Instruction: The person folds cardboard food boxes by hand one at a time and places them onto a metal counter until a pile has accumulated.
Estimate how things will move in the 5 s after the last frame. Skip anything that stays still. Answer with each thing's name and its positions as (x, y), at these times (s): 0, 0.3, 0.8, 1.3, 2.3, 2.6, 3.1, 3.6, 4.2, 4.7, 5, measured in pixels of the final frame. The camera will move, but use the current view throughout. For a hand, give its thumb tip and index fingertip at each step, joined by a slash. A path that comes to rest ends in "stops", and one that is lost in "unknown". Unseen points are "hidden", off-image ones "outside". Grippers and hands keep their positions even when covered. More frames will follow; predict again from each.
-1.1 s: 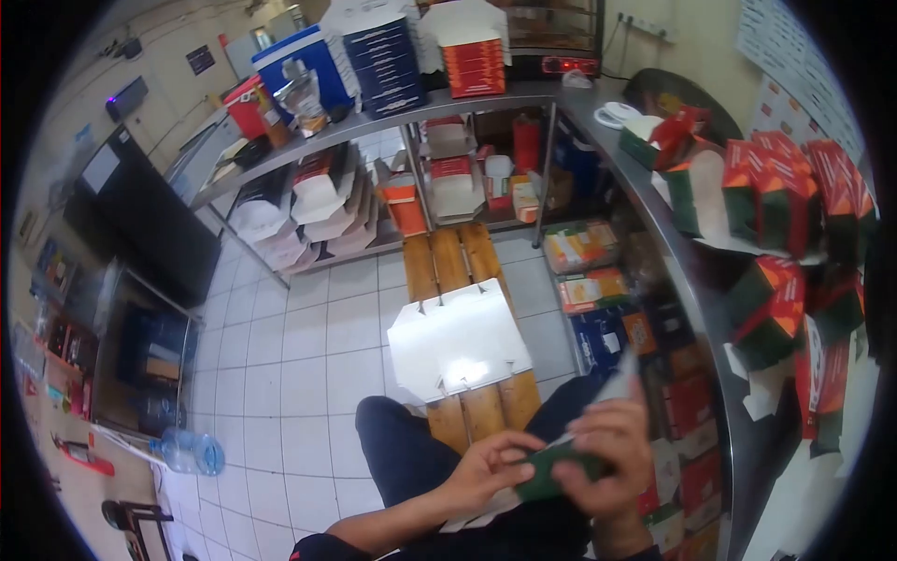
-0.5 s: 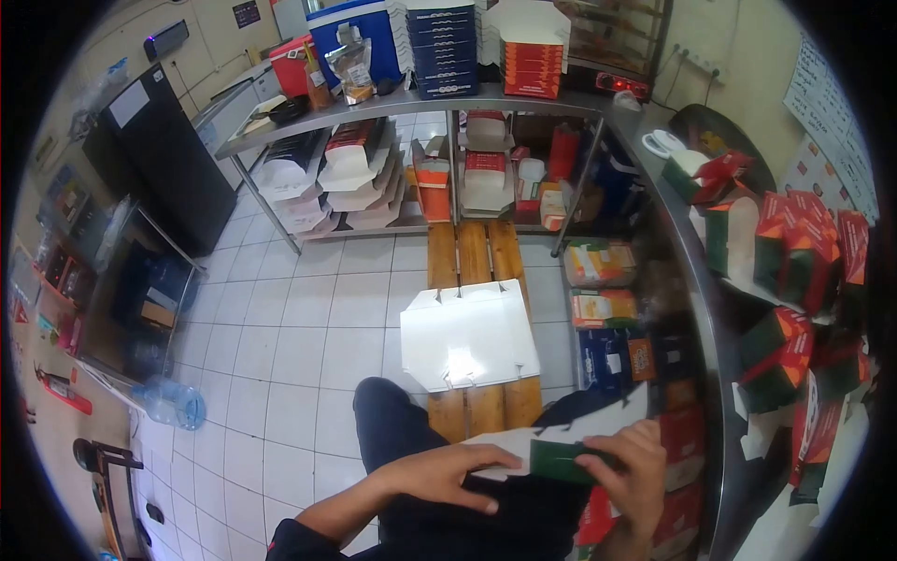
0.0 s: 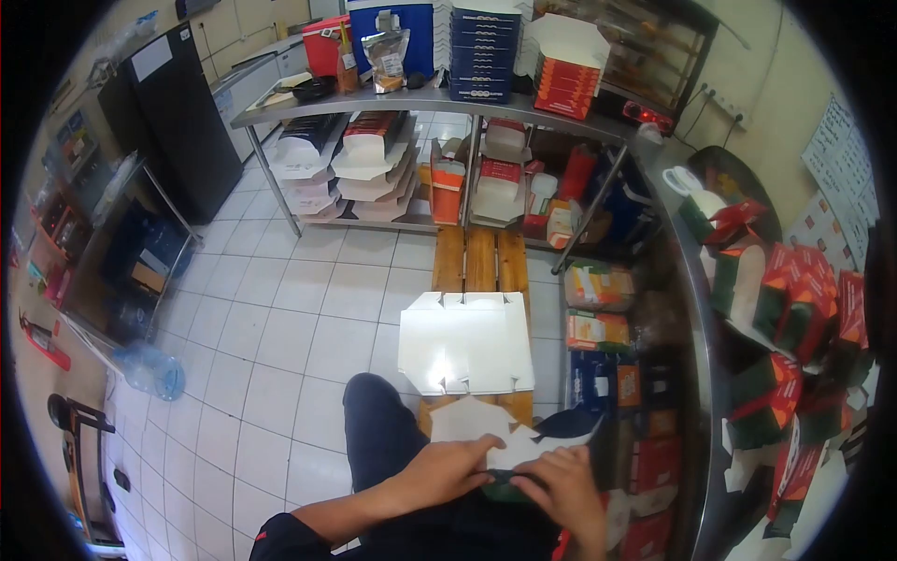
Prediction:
red and green cardboard food box: (510, 452) (513, 447) (500, 425) (489, 437) (545, 429) (513, 418) (797, 450) (818, 476) stops
red and green cardboard food box: (465, 344) (465, 344) (465, 344) (465, 344) (465, 344) (465, 344) (470, 343) (473, 344) (526, 477) (536, 442) (531, 450)
left hand: (492, 476)/(500, 446) (504, 474)/(526, 434) (503, 479)/(501, 428) (490, 424)/(505, 418) (495, 460)/(477, 466) (490, 443)/(468, 450) (507, 387)/(502, 354) (489, 362)/(488, 358) (510, 491)/(516, 478) (524, 459)/(528, 427) (489, 496)/(505, 462)
right hand: (518, 484)/(521, 473) (524, 455)/(531, 443) (554, 454)/(562, 432) (531, 487)/(542, 462) (574, 451)/(572, 431) (509, 463)/(515, 435) (733, 507)/(779, 525) (679, 527)/(720, 530) (585, 477)/(624, 447) (585, 474)/(589, 457) (584, 464)/(584, 449)

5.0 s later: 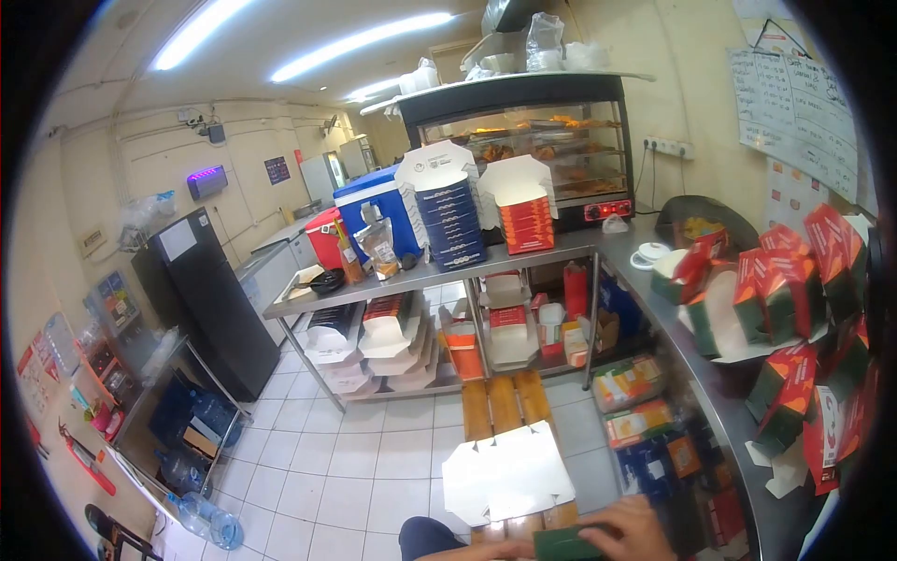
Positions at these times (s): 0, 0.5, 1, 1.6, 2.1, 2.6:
red and green cardboard food box: (566, 543) (562, 532) (553, 536) (529, 528) (548, 522) (504, 519)
left hand: outside/(530, 553) (524, 548)/(524, 535) (528, 547)/(531, 533) (527, 560)/(536, 525) outside/(539, 531) (511, 508)/(519, 504)
right hand: (586, 534)/(584, 523) (592, 526)/(592, 517) (574, 542)/(575, 534) (559, 526)/(558, 518) (600, 523)/(602, 506) (575, 533)/(575, 514)

